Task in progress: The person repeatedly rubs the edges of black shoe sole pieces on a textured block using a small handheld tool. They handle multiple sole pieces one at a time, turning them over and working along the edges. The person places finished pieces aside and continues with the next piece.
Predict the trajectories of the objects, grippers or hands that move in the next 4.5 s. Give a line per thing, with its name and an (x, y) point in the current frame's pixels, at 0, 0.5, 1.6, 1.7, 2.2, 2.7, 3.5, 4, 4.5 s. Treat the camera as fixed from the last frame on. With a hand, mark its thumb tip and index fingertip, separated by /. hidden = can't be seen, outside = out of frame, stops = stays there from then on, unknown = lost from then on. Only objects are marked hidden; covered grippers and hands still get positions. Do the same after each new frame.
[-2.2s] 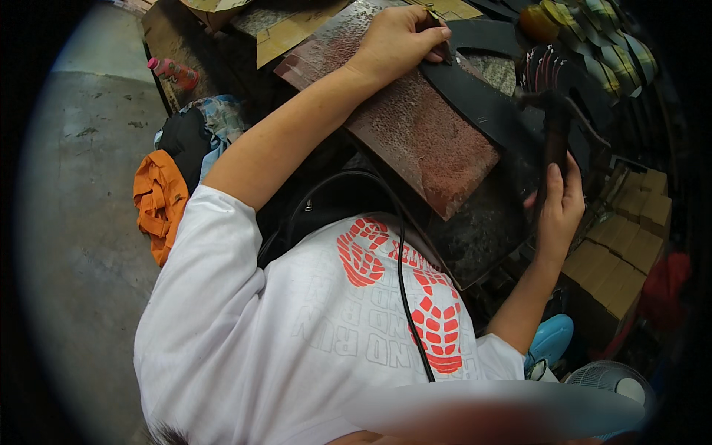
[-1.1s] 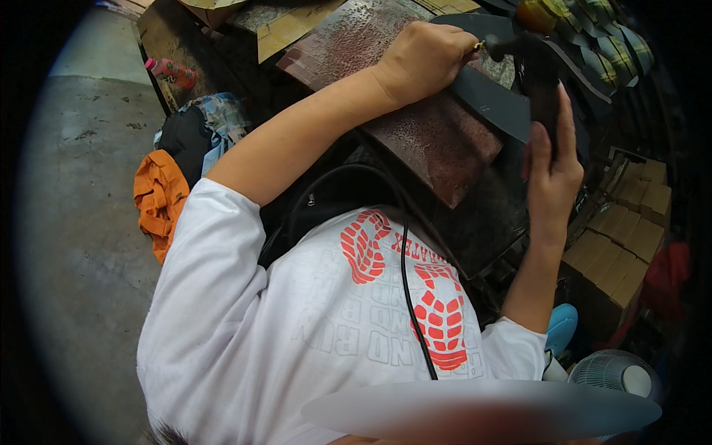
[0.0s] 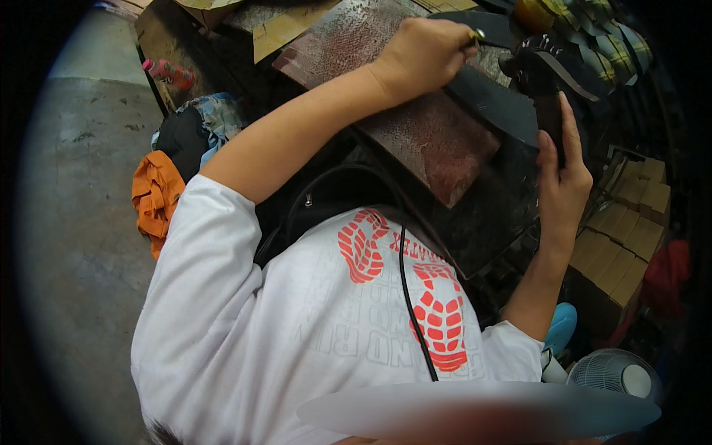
claw hammer: (546, 102) (522, 111) (526, 116) (526, 116) (549, 106) (532, 120) (527, 126) (525, 119) (525, 120)
small metal punch tool: (475, 38) (452, 33) (455, 33) (456, 34) (488, 57) (433, 26) (463, 18) (464, 20) (456, 25)
black U-shaped shoe piece: (482, 95) (464, 85) (468, 86) (467, 87) (492, 100) (470, 80) (465, 78) stops
left hand: (473, 48)/(465, 42) (452, 31)/(447, 39) (457, 30)/(452, 39) (459, 33)/(452, 41) (482, 64)/(482, 54) (432, 15)/(436, 18) (463, 34)/(461, 35) (470, 27)/(464, 30) (456, 27)/(453, 30)
right hand: (537, 138)/(554, 105) (521, 141)/(537, 107) (524, 147)/(544, 115) (527, 150)/(547, 117) (572, 158)/(582, 124) (525, 146)/(546, 117) stops

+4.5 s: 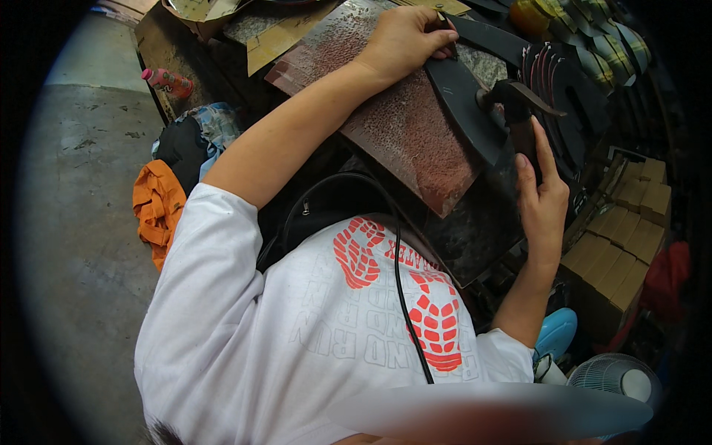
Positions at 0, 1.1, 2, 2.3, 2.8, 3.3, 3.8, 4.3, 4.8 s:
claw hammer: (520, 127) (611, 130) (649, 246) (530, 135) (649, 266) (535, 144) (539, 141) (639, 294) (531, 153)
small metal punch tool: (448, 31) (463, 34) (479, 41) (456, 39) (487, 51) (466, 42) (474, 41) (486, 48) (474, 47)
black U-shaped shoe piece: (456, 89) (470, 95) (478, 103) (467, 97) (481, 107) (470, 101) (477, 104) (483, 110) (470, 106)
left hand: (449, 34)/(446, 37) (465, 43)/(458, 42) (477, 59)/(475, 51) (468, 41)/(463, 42) (485, 66)/(480, 57) (475, 51)/(470, 48) (484, 56)/(479, 51) (487, 66)/(483, 56) (478, 52)/(469, 59)
right hand: (520, 158)/(536, 125) (586, 176)/(601, 144) (638, 218)/(626, 163) (528, 164)/(548, 132) (633, 235)/(621, 175) (539, 176)/(562, 145) (528, 176)/(550, 145) (643, 295)/(647, 219) (527, 188)/(544, 162)

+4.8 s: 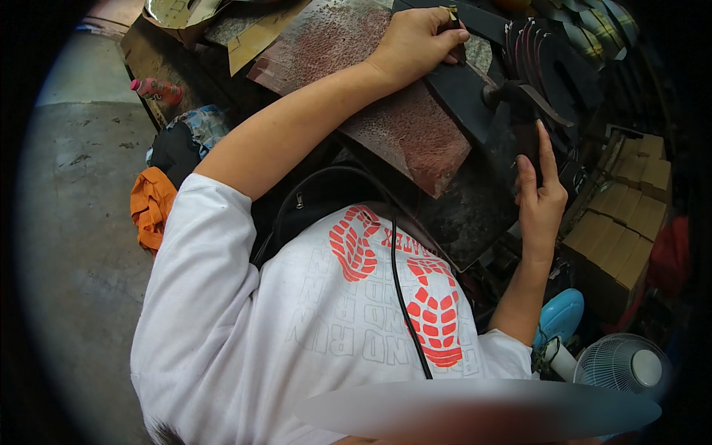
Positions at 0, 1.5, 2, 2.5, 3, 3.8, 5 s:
claw hammer: (525, 131) (526, 136) (648, 309) (516, 137) (503, 121) (517, 132) (645, 296)
small metal punch tool: (457, 27) (463, 30) (485, 44) outside (425, 10) (453, 31) (477, 39)
black U-shaped shoe piece: (457, 87) (459, 92) (473, 97) (444, 72) (433, 64) (442, 84) (457, 94)
left hand: (462, 32)/(453, 39) (473, 41)/(466, 44) (488, 61)/(485, 50) outside (429, 6)/(420, 6) (457, 43)/(454, 49) (473, 54)/(477, 48)
right hand: (523, 167)/(539, 139) (518, 171)/(538, 140) (665, 301)/(651, 223) (507, 168)/(529, 136) (497, 150)/(520, 112) (515, 167)/(528, 136) (662, 300)/(647, 203)

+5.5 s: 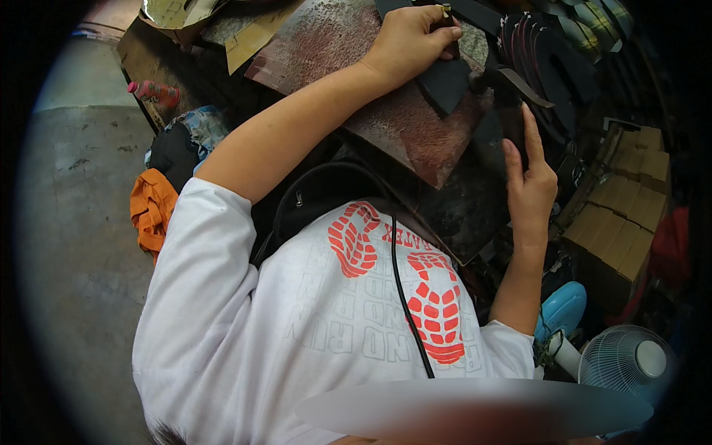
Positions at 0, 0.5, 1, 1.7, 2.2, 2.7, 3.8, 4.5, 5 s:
claw hammer: (510, 115) (505, 107) (556, 113) (507, 109) (647, 240) (651, 233) hidden (517, 143) (517, 143)
small metal punch tool: (451, 22) (454, 21) (453, 21) (453, 20) (468, 29) (491, 56) outside outside outside
black U-shaped shoe piece: (443, 80) (447, 79) (446, 78) (446, 77) (454, 82) (401, 16) outside (562, 45) (559, 36)
left hand: (453, 29)/(446, 33) (464, 29)/(458, 26) unknown
right hand: (505, 142)/(528, 107) (506, 134)/(529, 98) (546, 155)/(569, 120) (508, 136)/(529, 98) (675, 258)/(691, 192) (652, 243)/(659, 186) (392, 36)/outside (520, 86)/(540, 37) outside

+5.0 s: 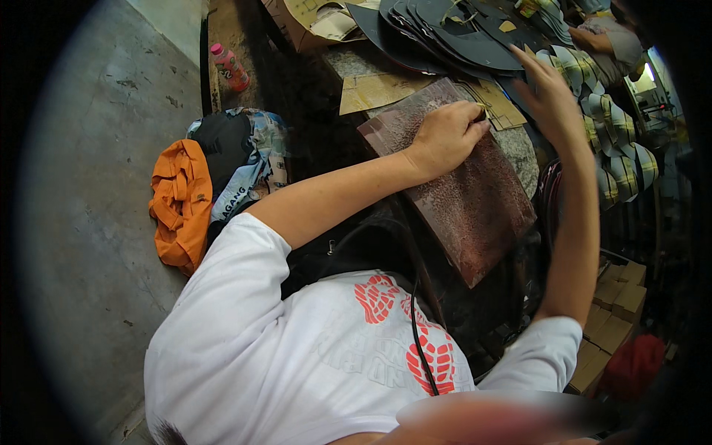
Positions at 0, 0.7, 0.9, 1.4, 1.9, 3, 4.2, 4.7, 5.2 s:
claw hammer: (532, 263) (532, 263) (532, 263) (532, 263) (532, 263) (550, 265) (517, 245) (515, 245) (572, 324)
small metal punch tool: (482, 113) (483, 110) (483, 107) (462, 100) (461, 112) (499, 140) (493, 144) (495, 143) (514, 162)
black U-shaped shoe piece: hidden hidden (445, 34) (614, 112) (500, 185) (490, 190) (475, 196) (475, 196) (480, 210)
left hand: (486, 125)/(476, 121) (488, 123)/(481, 120) (487, 119)/(481, 113) (474, 98)/(471, 101) (467, 109)/(461, 113) (503, 150)/(500, 137) (498, 153)/(495, 148) (496, 152)/(495, 146) (501, 167)/(509, 162)
right hand: (518, 83)/(518, 47) (457, 59)/(449, 29) (461, 59)/(450, 33) (621, 124)/(625, 108) (561, 235)/(570, 217) (530, 272)/(553, 256) (500, 250)/(522, 231) (500, 249)/(520, 232) (590, 302)/(608, 267)

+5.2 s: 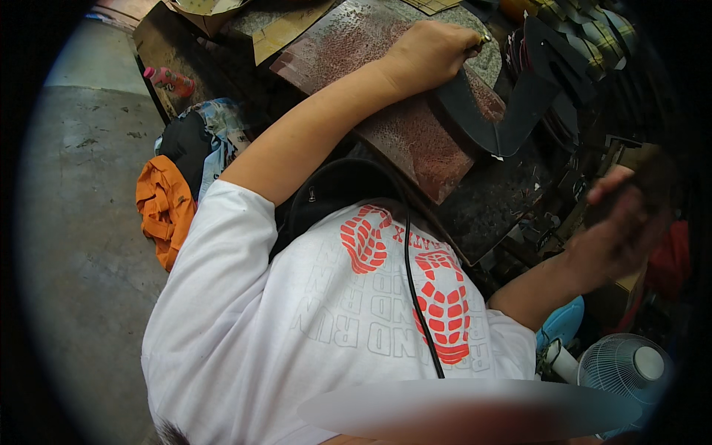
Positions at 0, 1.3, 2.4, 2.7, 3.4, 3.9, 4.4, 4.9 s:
claw hammer: (640, 189) (529, 118) (498, 136) (519, 132) (499, 139) (504, 136) (533, 126) (505, 141)
small metal punch tool: (481, 42) (461, 41) (444, 33) (452, 37) (451, 35) (458, 39) (476, 49) (454, 41)
black U-shaped shoe piece: (461, 105) (458, 103) (448, 95) (449, 99) (450, 98) (451, 99) (461, 109) (450, 98)
left hand: (468, 52)/(475, 44) (458, 47)/(461, 40) (446, 31)/(444, 36) (450, 42)/(444, 45) (461, 42)/(455, 37) (462, 50)/(460, 43) (461, 64)/(471, 53) (453, 47)/(449, 50)
right hand: (635, 178)/(641, 123) (517, 144)/(543, 113) (498, 167)/(522, 136) (514, 163)/(535, 135) (497, 171)/(523, 138) (500, 167)/(523, 134) (522, 162)/(547, 132) (503, 175)/(525, 145)

